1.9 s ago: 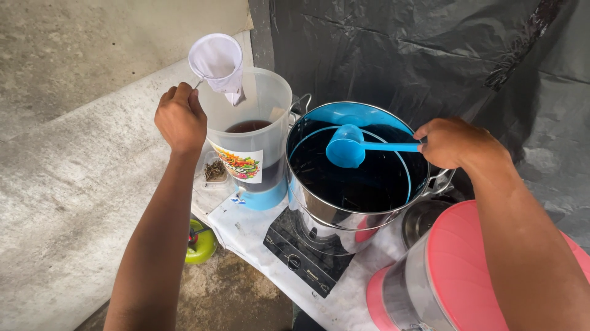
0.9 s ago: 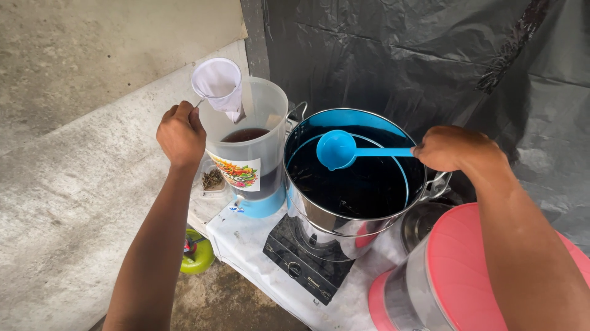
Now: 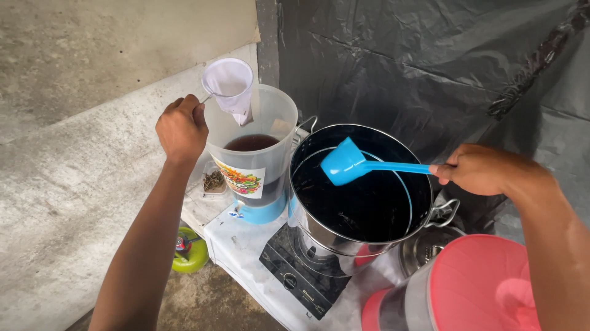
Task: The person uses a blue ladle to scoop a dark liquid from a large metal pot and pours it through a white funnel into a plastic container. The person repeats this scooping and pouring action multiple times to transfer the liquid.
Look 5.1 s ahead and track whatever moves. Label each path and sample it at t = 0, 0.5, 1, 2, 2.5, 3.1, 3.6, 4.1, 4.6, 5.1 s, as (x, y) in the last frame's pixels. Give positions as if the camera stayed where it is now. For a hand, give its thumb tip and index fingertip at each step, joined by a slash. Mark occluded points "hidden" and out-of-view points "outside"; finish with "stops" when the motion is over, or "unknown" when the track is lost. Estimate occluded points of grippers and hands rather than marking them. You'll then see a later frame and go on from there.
blue plastic ladle: (360, 165) (379, 136) (305, 64) (239, 120) (232, 124) (230, 126) (238, 122) (254, 109) (246, 124) (254, 122)
white cloth strainer funnel: (230, 86) (238, 86) (229, 70) (222, 88) (218, 94) (218, 93) (223, 95) (207, 76) (195, 49) (196, 46)
left hand: (198, 109)/(196, 113) (205, 110)/(203, 112) (191, 86)/(188, 93) (194, 107)/(195, 112) (193, 112)/(195, 116) (193, 111)/(195, 115) (196, 111)/(197, 114) (177, 102)/(179, 108) (159, 78)/(164, 86) (159, 71)/(164, 77)
right hand: (433, 167)/(443, 188) (481, 155)/(482, 178) (368, 106)/(373, 125) (273, 158)/(276, 163) (268, 160)/(270, 159) (269, 158)/(268, 158) (281, 145)/(281, 145) (300, 120)/(300, 126) (303, 123)/(302, 134) (310, 138)/(304, 139)

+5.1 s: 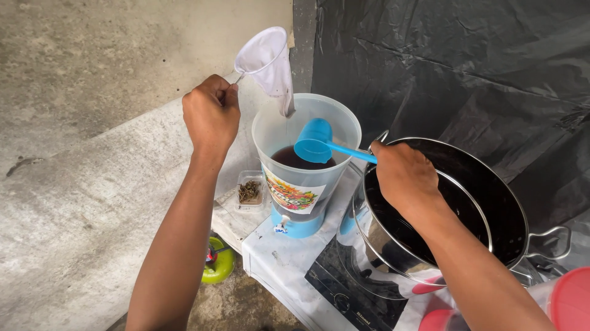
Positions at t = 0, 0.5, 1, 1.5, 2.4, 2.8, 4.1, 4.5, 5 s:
blue plastic ladle: (325, 145) (315, 140) (312, 136) (304, 132) (295, 116) (249, 110) (258, 207) (259, 215) (256, 203)
white cloth strainer funnel: (267, 64) (274, 57) (275, 59) (283, 59) (277, 32) (218, 40) (240, 176) (249, 190) (247, 182)
left hand: (226, 92)/(232, 98) (233, 80)/(238, 86) (236, 82)/(239, 86) (242, 79)/(246, 84) (232, 53)/(220, 69) (162, 54)/(151, 70) (208, 181)/(213, 182) (222, 189)/(223, 191) (228, 194)/(227, 201)
right hand: (395, 165)/(381, 163) (379, 173)/(369, 172) (381, 179)/(367, 172) (371, 192)/(358, 177) (363, 187)/(354, 174) (319, 189)/(312, 174) (291, 260)/(288, 253) (293, 275)/(286, 256) (286, 251)/(282, 237)

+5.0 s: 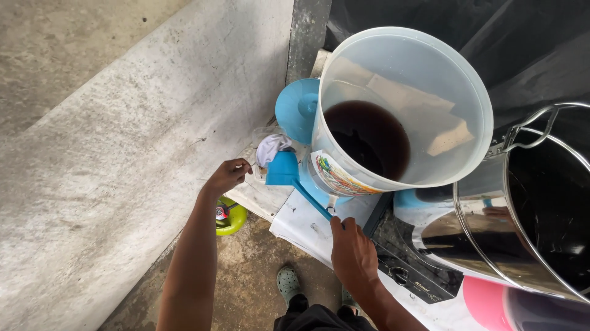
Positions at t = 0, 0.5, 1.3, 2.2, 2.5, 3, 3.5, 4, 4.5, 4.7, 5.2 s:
blue plastic ladle: (293, 180) (288, 172) (291, 145) (278, 167) (278, 160) (280, 164) (277, 159) (279, 155) (281, 152) (281, 159) (280, 152)
white cloth strainer funnel: (272, 148) (263, 146) (271, 156) (256, 160) (261, 164) (254, 153) (257, 156) (255, 150) (259, 151) (257, 156) (258, 151)
left hand: (250, 167)/(251, 176) (253, 175)/(255, 182) (261, 178)/(266, 185) (258, 176)/(260, 185) (259, 172)/(260, 181) (257, 173)/(259, 183) (259, 171)/(265, 179) (256, 167)/(259, 178) (255, 169)/(258, 180) (262, 170)/(267, 178) (256, 171)/(262, 178)
right hand: (342, 237)/(335, 221) (354, 230)/(340, 202) (314, 214)/(316, 205) (309, 224)/(311, 214) (308, 212)/(308, 204) (310, 218)/(310, 209) (307, 206)/(308, 200) (310, 216)/(313, 202) (317, 219)/(317, 205) (312, 210)/(313, 202) (316, 220)/(312, 209)

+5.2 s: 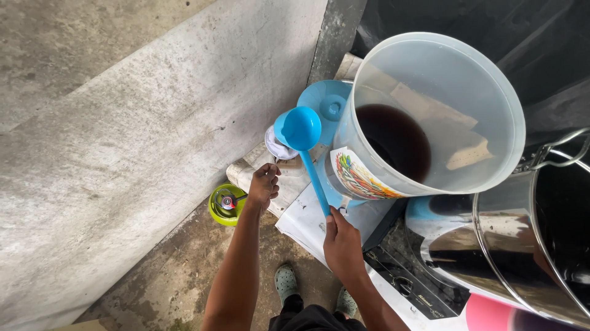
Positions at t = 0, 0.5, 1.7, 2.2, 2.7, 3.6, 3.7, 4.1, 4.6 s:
white cloth strainer funnel: (279, 145) (277, 146) (274, 138) (278, 150) (275, 145) (284, 144) (282, 145) (274, 151) (268, 128)
left hand: (275, 165)/(280, 173) (276, 165)/(282, 172) (281, 161)/(288, 168) (284, 170)/(289, 176) (282, 159)/(289, 174) (273, 164)/(277, 168) (271, 166)/(275, 170) (271, 170)/(273, 173) (256, 154)/(258, 159)
right hand: (331, 219)/(328, 209) (325, 214)/(325, 204) (327, 209)/(328, 198) (325, 207)/(324, 197) (327, 207)/(326, 196) (338, 207)/(337, 192) (337, 208)/(335, 192) (328, 204)/(328, 193) (326, 227)/(319, 223)

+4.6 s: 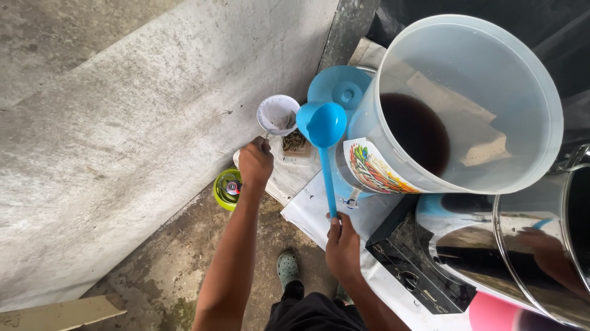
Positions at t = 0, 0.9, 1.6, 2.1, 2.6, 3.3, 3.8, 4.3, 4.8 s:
blue plastic ladle: (324, 144) (338, 117) (346, 95) (352, 96) (330, 79) (336, 73) (332, 89) (300, 133) (301, 140)
white cloth strainer funnel: (278, 115) (283, 118) (279, 127) (281, 128) (287, 119) (288, 113) (285, 117) (277, 130) (282, 132)
left hand: (265, 142)/(267, 147) (252, 141)/(257, 152) (253, 147)/(257, 157) (255, 146)/(258, 157) (267, 140)/(269, 149) (266, 133)/(270, 142) (262, 137)/(265, 145) (264, 146)/(267, 145) (274, 148)/(277, 152)
right hand: (335, 220)/(327, 215) (304, 157)/(296, 152) (297, 142)/(303, 144) (305, 127)/(309, 132) (292, 132)/(298, 136) (307, 129)/(309, 129) (306, 138)/(312, 138) (307, 204)/(310, 214) (312, 199)/(312, 210)

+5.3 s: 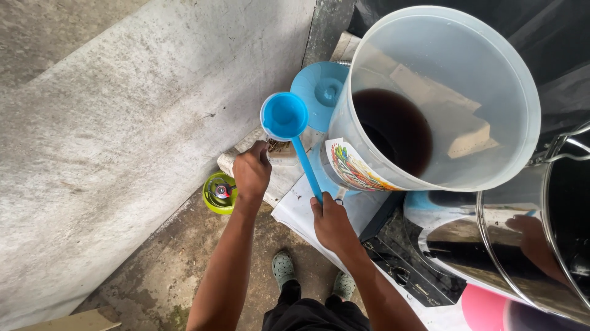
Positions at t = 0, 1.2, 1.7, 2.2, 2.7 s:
blue plastic ladle: (293, 136) (290, 153) (293, 147) stops
white cloth strainer funnel: (265, 125) (268, 142) (272, 136) (267, 136) (272, 140)
left hand: (260, 151)/(266, 151) (266, 165)/(269, 165) (268, 158)/(272, 159) (266, 156)/(269, 159) (263, 161)/(267, 163)
right hand: (314, 200)/(317, 207) (308, 211)/(309, 221) (311, 204)/(309, 215) (315, 201)/(313, 214) (319, 200)/(318, 216)

